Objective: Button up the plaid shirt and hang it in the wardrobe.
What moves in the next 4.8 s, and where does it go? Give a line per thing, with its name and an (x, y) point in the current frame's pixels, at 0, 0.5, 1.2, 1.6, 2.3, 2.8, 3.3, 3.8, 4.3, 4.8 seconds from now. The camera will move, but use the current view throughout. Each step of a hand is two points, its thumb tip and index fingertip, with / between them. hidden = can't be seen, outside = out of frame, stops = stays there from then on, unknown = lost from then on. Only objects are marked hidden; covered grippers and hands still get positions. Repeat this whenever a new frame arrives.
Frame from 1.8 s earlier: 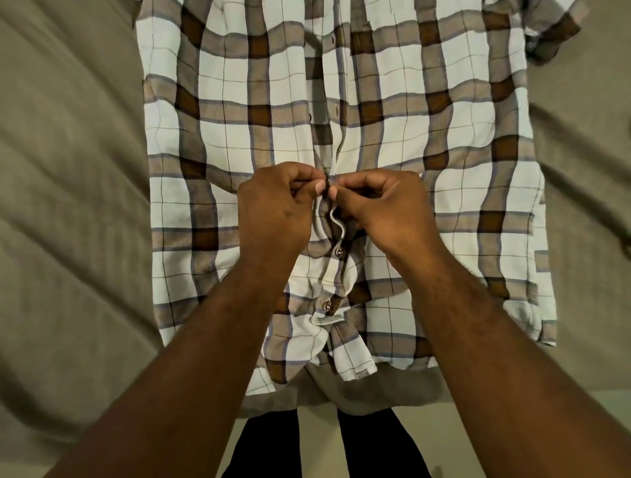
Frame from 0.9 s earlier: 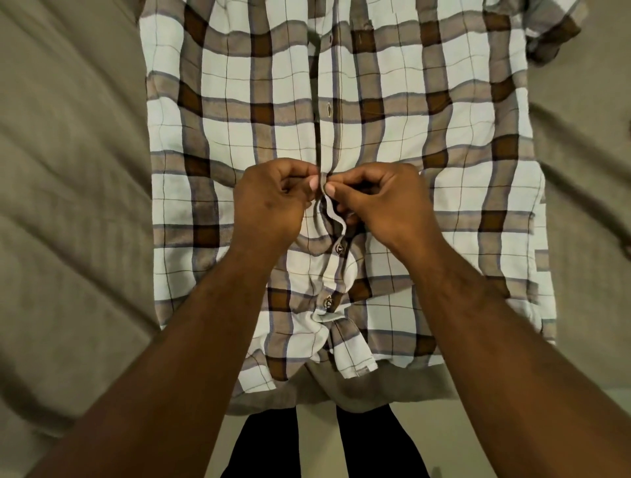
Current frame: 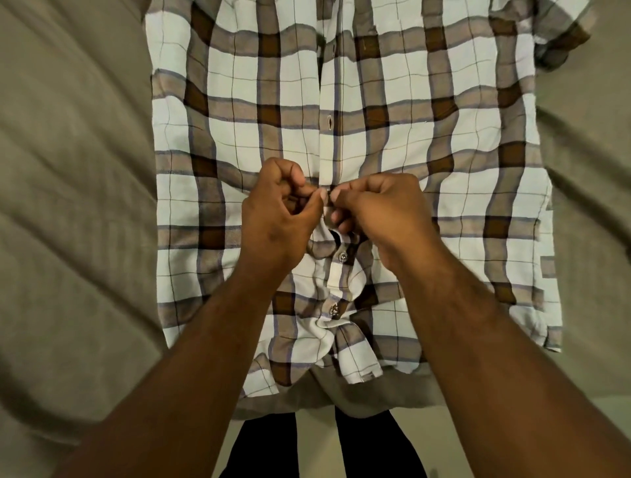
brown and white plaid shirt: (345, 153) (345, 154) (339, 148) (344, 145) (342, 143) (341, 141) (338, 142) stops
left hand: (318, 192)/(303, 182) (320, 191)/(305, 174) (305, 167)/(307, 169) (327, 141)/(319, 112) (315, 108)/(311, 113) (318, 99)/(319, 104) (315, 102)/(316, 107) (321, 109)/(318, 108) (320, 117)/(321, 110) (314, 120)/(318, 117)
right hand: (340, 191)/(335, 196) (327, 189)/(330, 201) (343, 125)/(350, 124) (369, 121)/(371, 130) (362, 119)/(362, 116) (340, 123)/(336, 115) (347, 114)/(337, 117) (330, 121)/(334, 118) (333, 124)/(335, 118) (323, 122)/(331, 123)

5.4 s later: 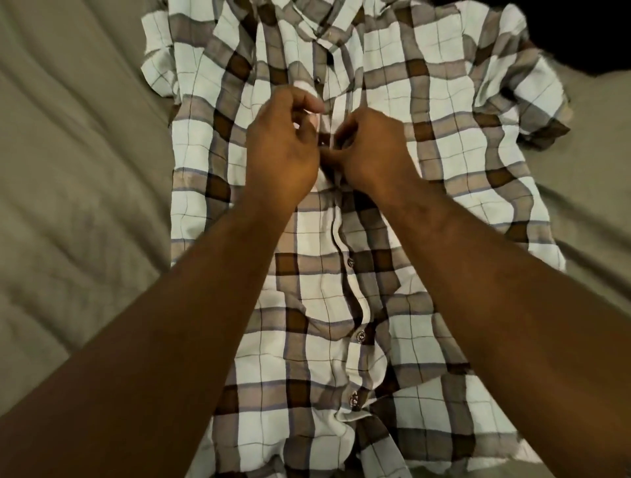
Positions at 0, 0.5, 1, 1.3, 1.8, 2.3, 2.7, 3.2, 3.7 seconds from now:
left hand: (309, 114)/(315, 105) (318, 149)/(315, 142) (311, 142)/(312, 138) (310, 145)/(311, 139) (310, 137)/(310, 140) (305, 145)/(304, 147) (308, 146)/(308, 148) (307, 151)/(305, 147) (186, 213)/(183, 227)
right hand: (320, 141)/(337, 136) (347, 146)/(341, 145) (334, 146)/(329, 137) (335, 140)/(326, 143) (318, 146)/(323, 147) (311, 145)/(318, 146) (320, 138)/(321, 158) (324, 148)/(324, 158) (478, 200)/(482, 195)

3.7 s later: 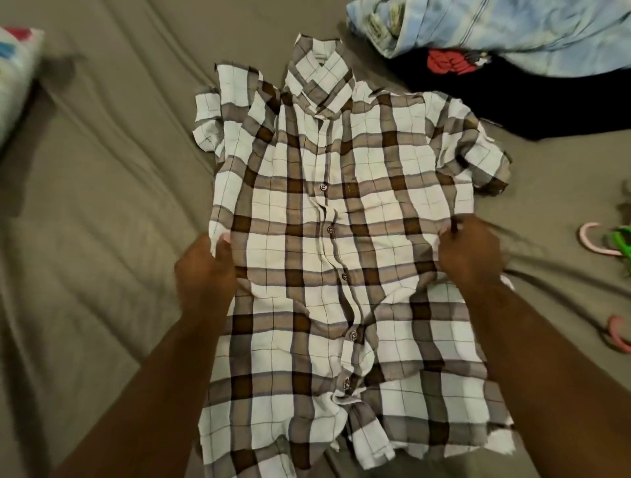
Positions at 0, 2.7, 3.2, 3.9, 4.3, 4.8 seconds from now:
brown and white plaid shirt: (340, 254) (373, 272) (348, 288) stops
green plastic hanger: hidden outside (487, 163) (313, 208) (346, 179) (410, 82)
left hand: (222, 235)/(216, 246) (382, 233)/(369, 209) (446, 227)/(404, 190) (293, 169)/(329, 116) (299, 80)/(311, 48) (310, 180)/(303, 170)
right hand: (445, 230)/(449, 227) outside (551, 140)/(531, 141) (351, 163)/(344, 80) (380, 150)/(358, 165) (415, 115)/(395, 126)

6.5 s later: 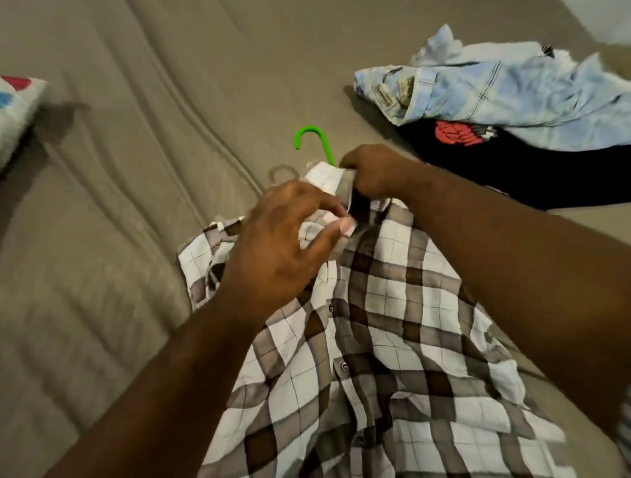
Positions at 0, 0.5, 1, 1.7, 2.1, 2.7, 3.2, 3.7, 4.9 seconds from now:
brown and white plaid shirt: (360, 360) (354, 364) (349, 377) (342, 388) (338, 389) (333, 394) (333, 397) stops
green plastic hanger: (335, 197) (333, 211) (317, 216) (309, 222) stops
left hand: (342, 215)/(339, 207) (201, 246)/(200, 243) (202, 222)/(191, 214) (327, 402)/(319, 420) (308, 284)/(303, 269) (300, 279)/(302, 277) (296, 277)/(298, 277) (291, 276)/(298, 281) (297, 292)/(291, 289)
right hand: (348, 181)/(345, 176) (447, 240)/(461, 241) (419, 225)/(417, 214) (358, 370)/(377, 393) (319, 285)/(334, 281) (317, 284)/(316, 280) (312, 288)/(313, 278) (304, 291)/(305, 287) (307, 297)/(309, 287)

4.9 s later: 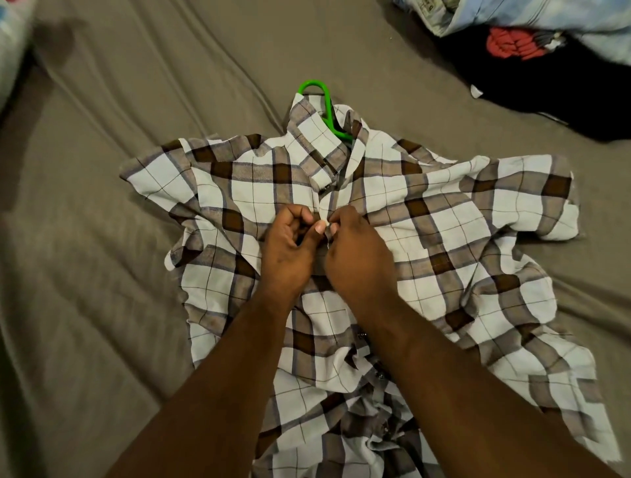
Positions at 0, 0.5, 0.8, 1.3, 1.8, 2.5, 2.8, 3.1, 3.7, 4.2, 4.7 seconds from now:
brown and white plaid shirt: (355, 330) (353, 323) (355, 322) (357, 320) (355, 318) (367, 309) hidden hidden hidden hidden hidden
green plastic hanger: (331, 154) (331, 154) (331, 154) (331, 154) (331, 154) (364, 93) hidden hidden hidden hidden hidden
left hand: (321, 226)/(314, 222) (310, 207)/(304, 208) (312, 174)/(302, 183) (300, 152)/(308, 160) (293, 184)/(300, 182) (345, 179)/(346, 161) unknown
right hand: (332, 230)/(334, 221) (328, 181)/(349, 184) (379, 180)/(365, 193) (383, 176)/(370, 179) (374, 133)/(366, 146) (371, 45)/(376, 33) unknown

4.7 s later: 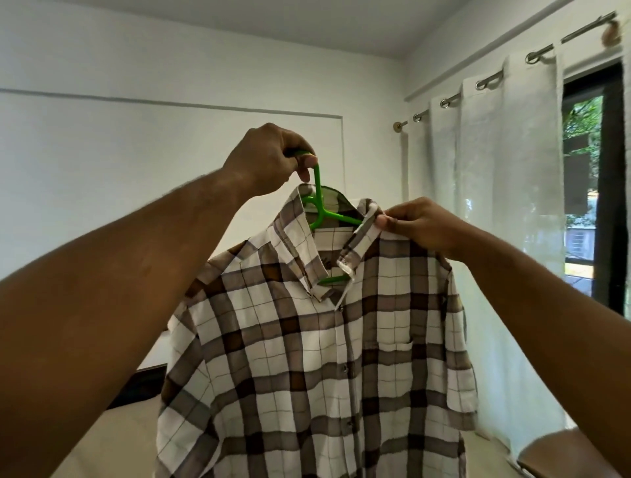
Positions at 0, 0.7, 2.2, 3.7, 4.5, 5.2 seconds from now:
brown and white plaid shirt: (335, 404) (356, 418) outside hidden hidden hidden
green plastic hanger: (323, 237) (352, 241) outside hidden hidden hidden
left hand: (311, 158)/(315, 160) (337, 161)/(337, 165) outside unknown
right hand: (375, 221)/(373, 235) (405, 236)/(396, 227) outside unknown

